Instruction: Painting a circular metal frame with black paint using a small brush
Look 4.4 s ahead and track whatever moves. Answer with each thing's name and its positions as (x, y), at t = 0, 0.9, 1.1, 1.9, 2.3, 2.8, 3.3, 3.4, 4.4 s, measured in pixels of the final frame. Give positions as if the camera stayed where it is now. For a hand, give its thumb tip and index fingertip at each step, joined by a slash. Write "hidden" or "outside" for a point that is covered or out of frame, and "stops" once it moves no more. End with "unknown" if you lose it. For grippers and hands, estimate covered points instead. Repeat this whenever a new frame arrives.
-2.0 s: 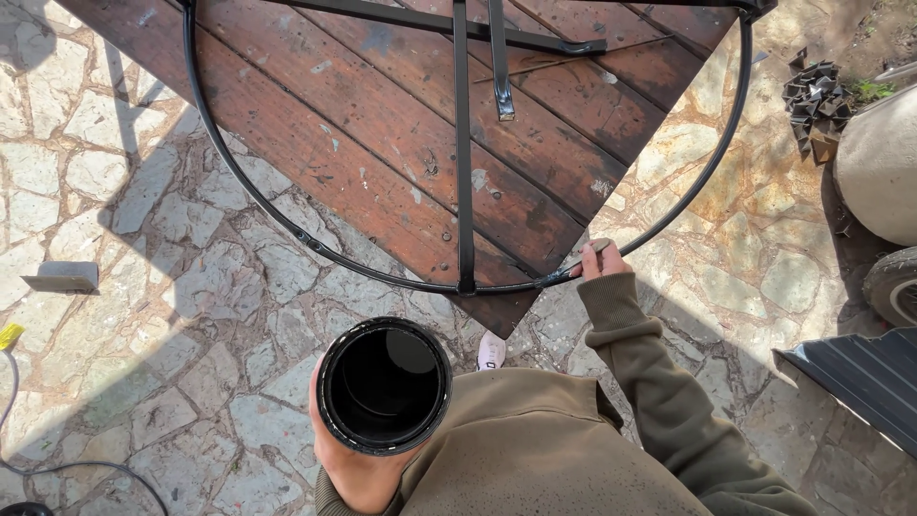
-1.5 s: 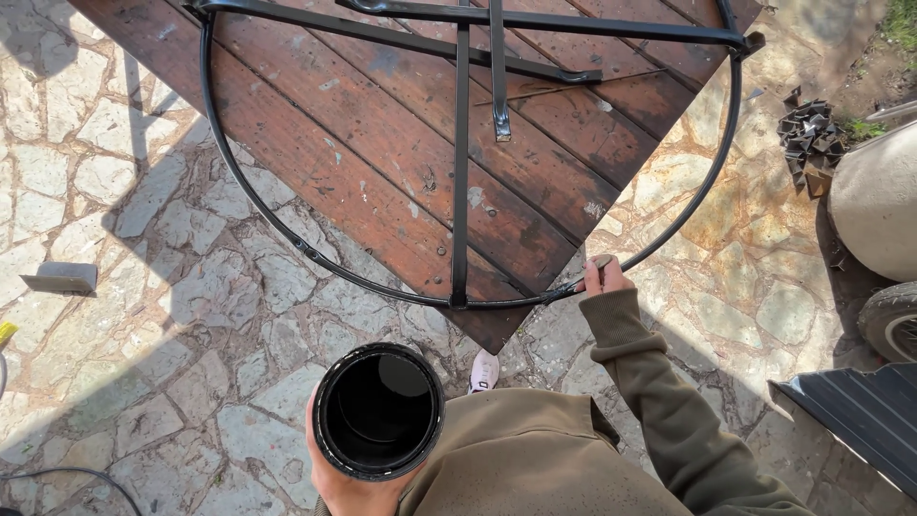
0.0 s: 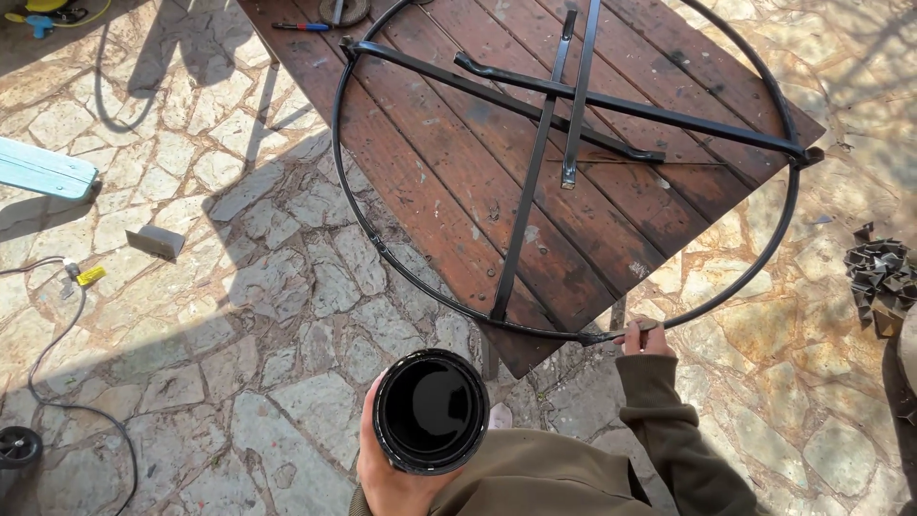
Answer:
open can of black paint: (430, 411) (369, 426) (342, 443) (362, 479) (484, 477) (615, 470) (638, 447) (639, 437) (504, 396)
small paintbrush: (616, 334) (462, 407) (434, 423) (449, 447) (572, 440) (681, 438) (692, 409) (688, 399) (649, 325)
left hand: (468, 449)/(373, 386) (392, 446)/(335, 405) (365, 464)/(308, 420) outside/(319, 447) outside/(435, 442) (640, 512)/(556, 445) (667, 484)/(580, 419) (664, 473)/(581, 405) (535, 429)/(450, 372)
right hand: (635, 325)/(632, 326) (474, 415)/(464, 406) (444, 429)/(434, 421) (464, 444)/(459, 430) (584, 432)/(576, 425) (693, 424)/(682, 425) (730, 379)/(712, 386) (726, 363)/(710, 370) (675, 313)/(669, 318)

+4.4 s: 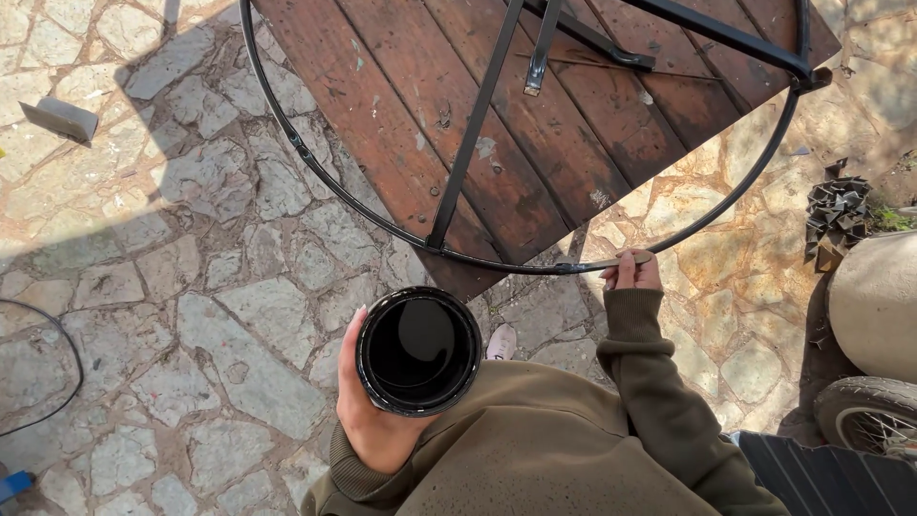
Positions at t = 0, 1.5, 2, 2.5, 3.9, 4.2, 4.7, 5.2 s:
open can of black paint: (418, 351) (423, 309) (436, 316) (450, 328) (519, 351) (521, 349) (530, 355) (550, 359)
small paintbrush: (600, 264) (603, 258) (606, 257) (661, 245) (632, 250) (680, 237) (707, 231) (710, 227)
left hand: (450, 385)/(355, 324) (449, 345)/(362, 274) (458, 352)/(373, 279) (481, 369)/(390, 293) (553, 384)/(459, 323) (552, 381)/(460, 322) (565, 387)/(472, 324) (584, 391)/(491, 331)
right hand: (629, 253)/(621, 258) (631, 244)/(623, 249) (633, 239)/(626, 244) (691, 236)/(683, 239) (644, 230)/(643, 240) (691, 220)/(688, 228) (715, 215)/(715, 223) (719, 212)/(718, 221)

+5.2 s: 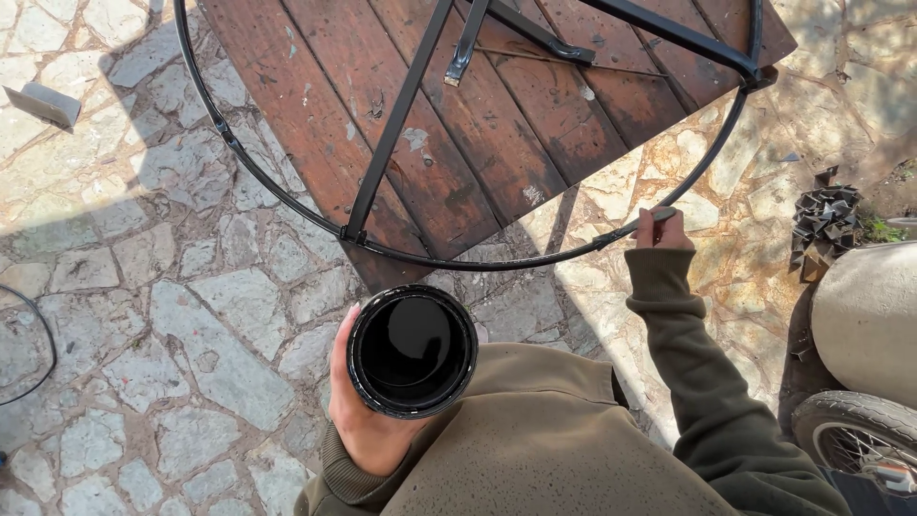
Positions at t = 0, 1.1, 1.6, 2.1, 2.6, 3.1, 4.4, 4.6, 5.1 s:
open can of black paint: (411, 351) (392, 350) (324, 274) (322, 235) (321, 241) (321, 250) (350, 275) (390, 287) (463, 320)
small paintbrush: (633, 226) (589, 264) (510, 233) (504, 236) (533, 231) (564, 223) (604, 213) (581, 227) (604, 214)
left hand: (448, 386)/(346, 319) (430, 384)/(326, 316) (347, 300)/(257, 242) (337, 262)/(265, 202) (337, 271)/(267, 205) (337, 279)/(267, 214) (378, 310)/(286, 243) (417, 318)/(326, 255) (494, 349)/(397, 292)
right hand: (641, 211)/(643, 221) (584, 259)/(589, 255) (522, 213)/(527, 220) (513, 213)/(521, 221) (544, 206)/(550, 214) (573, 201)/(581, 208) (603, 193)/(614, 200) (584, 201)/(594, 208) (608, 189)/(619, 198)

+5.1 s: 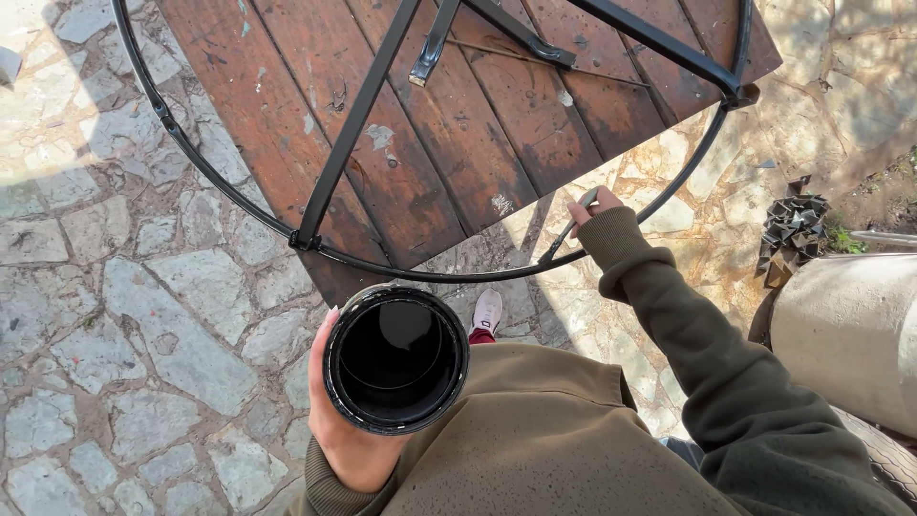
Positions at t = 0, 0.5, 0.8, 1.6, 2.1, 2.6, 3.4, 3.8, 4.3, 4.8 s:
open can of black paint: (396, 358) (444, 400) (468, 409) (496, 397) (520, 384) (560, 388) (593, 368) (629, 321) (661, 275) (622, 241)
small paintbrush: (567, 228) (578, 221) (648, 200) (673, 216) (619, 258) (674, 383) (680, 319) (710, 303) (739, 287) (782, 202)
left hand: (428, 389)/(321, 328) (487, 422)/(370, 385) (514, 413)/(399, 392) (541, 417)/(427, 374) (554, 413)/(451, 368) (591, 424)/(528, 372) (619, 399)/(546, 340) (635, 361)/(578, 286) (671, 314)/(618, 235) (637, 281)/(564, 208)
right hand: (573, 202)/(583, 212) (583, 198)/(591, 206) (649, 178)/(660, 183) (685, 207)/(698, 208) (633, 256)/(643, 252) (696, 392)/(680, 385) (737, 299)/(714, 303) (757, 304)/(737, 297) (765, 290)/(772, 283) (819, 193)/(804, 189)

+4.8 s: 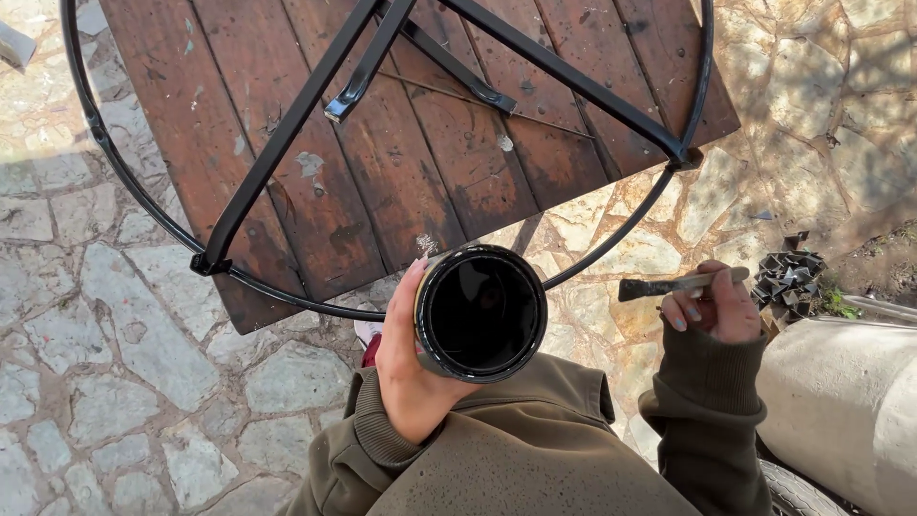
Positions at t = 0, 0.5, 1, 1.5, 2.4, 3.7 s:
open can of black paint: (480, 314) (425, 315) (397, 319) (382, 328) (393, 346) (390, 358)
small paintbrush: (682, 284) (570, 262) (555, 257) (552, 257) (582, 257) (589, 283)
left hand: (496, 357)/(416, 274) (446, 342)/(363, 274) (414, 338)/(328, 284) (402, 349)/(310, 296) (426, 372)/(323, 308) (423, 402)/(315, 332)
right hand: (718, 280)/(704, 274) (585, 237)/(579, 248) (560, 235)/(563, 249) (554, 234)/(558, 249) (592, 233)/(591, 246) (591, 290)/(591, 282)

